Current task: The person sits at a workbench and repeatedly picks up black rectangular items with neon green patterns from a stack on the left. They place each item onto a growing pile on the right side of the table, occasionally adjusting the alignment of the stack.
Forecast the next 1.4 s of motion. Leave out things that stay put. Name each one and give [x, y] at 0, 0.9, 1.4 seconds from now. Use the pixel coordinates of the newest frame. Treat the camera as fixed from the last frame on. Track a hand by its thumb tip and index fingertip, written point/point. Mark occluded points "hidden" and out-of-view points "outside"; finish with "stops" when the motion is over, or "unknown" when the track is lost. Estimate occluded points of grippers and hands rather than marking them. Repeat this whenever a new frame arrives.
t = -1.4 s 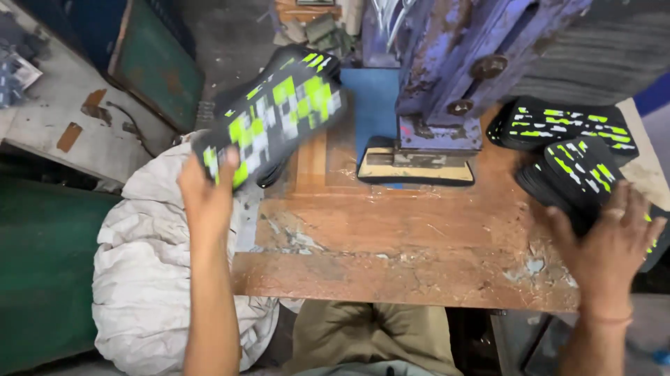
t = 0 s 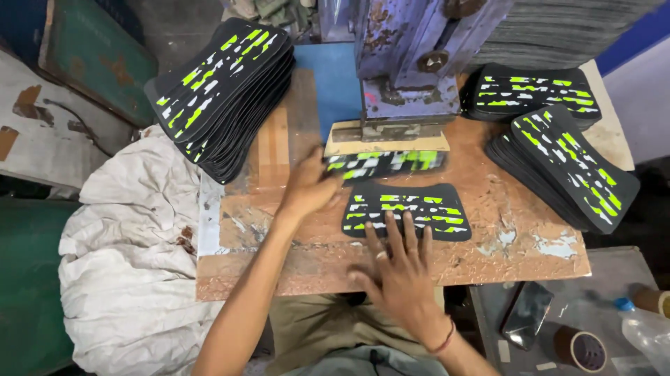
black sole sheet with neon green pattern: [385, 163] [291, 240] [288, 234]
black sole sheet with neon green pattern: [406, 212] [385, 162] [384, 161]
left hand: [329, 176]/[330, 152] [254, 249]/[259, 238] [250, 245]/[253, 235]
right hand: [357, 270]/[372, 223] [331, 213]/[341, 166] [347, 224]/[352, 181]

